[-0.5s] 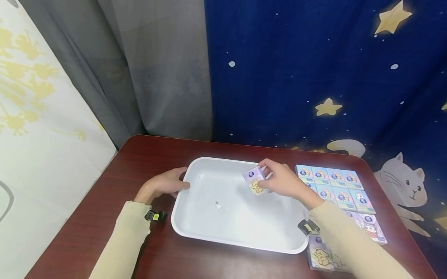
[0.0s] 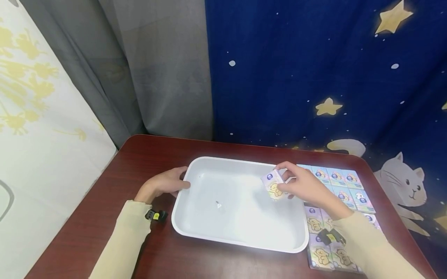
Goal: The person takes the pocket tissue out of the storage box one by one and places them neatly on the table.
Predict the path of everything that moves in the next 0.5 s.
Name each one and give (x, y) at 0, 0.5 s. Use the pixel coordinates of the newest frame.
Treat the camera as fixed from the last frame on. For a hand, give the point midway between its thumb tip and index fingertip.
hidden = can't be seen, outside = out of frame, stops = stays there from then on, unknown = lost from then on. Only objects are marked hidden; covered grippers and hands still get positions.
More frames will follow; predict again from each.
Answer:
purple pocket tissue pack: (274, 185) (305, 194)
right hand: (271, 180) (300, 185)

